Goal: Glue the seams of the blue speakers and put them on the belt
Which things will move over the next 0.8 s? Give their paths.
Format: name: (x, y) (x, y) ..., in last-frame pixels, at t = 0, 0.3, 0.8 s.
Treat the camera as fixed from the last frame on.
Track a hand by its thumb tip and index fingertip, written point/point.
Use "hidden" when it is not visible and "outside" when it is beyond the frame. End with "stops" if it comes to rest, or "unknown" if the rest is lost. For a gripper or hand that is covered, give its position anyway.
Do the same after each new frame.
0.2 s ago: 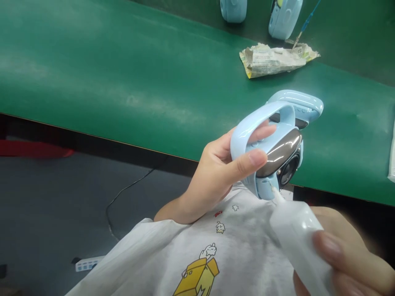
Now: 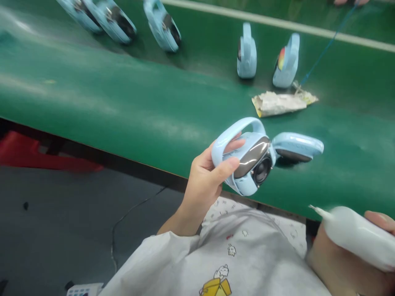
white glue bottle: hidden (355, 176) (341, 173)
light blue speaker with handle: (244, 158) (203, 84) (203, 43)
left hand: (239, 154)/(241, 144) (198, 73)/(195, 70) (202, 29)/(195, 28)

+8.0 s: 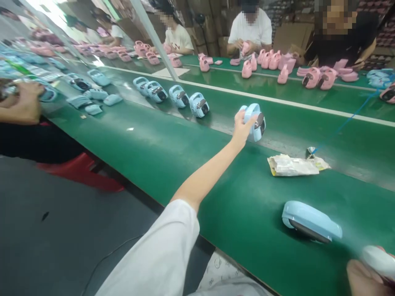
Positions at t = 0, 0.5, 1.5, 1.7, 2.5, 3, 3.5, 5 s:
white glue bottle: (380, 262) (370, 264) outside outside outside outside outside hidden
light blue speaker with handle: (264, 151) (264, 119) (263, 138) stops
light blue speaker with handle: (241, 121) (241, 121) (241, 202) (254, 237) (255, 230) (254, 230) (253, 227) outside
right hand: (393, 261)/(384, 263) (375, 268)/(366, 256) outside outside outside outside outside unknown

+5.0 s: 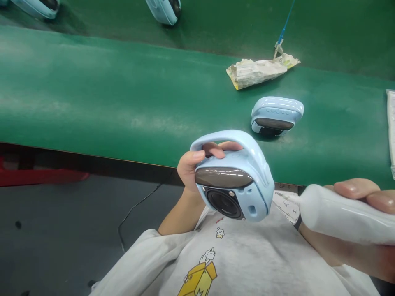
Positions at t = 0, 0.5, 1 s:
white glue bottle: (346, 216) (371, 131) (388, 73)
light blue speaker with handle: (233, 177) (234, 175) (207, 152)
left hand: (202, 150)/(216, 156) (204, 153)/(217, 157) (182, 152)/(200, 141)

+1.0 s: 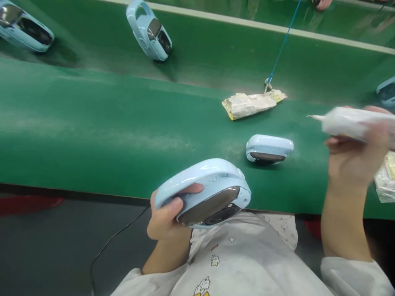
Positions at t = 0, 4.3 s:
light blue speaker with handle: (204, 195) (234, 195)
left hand: (179, 198)/(198, 187) (203, 174)/(217, 186)

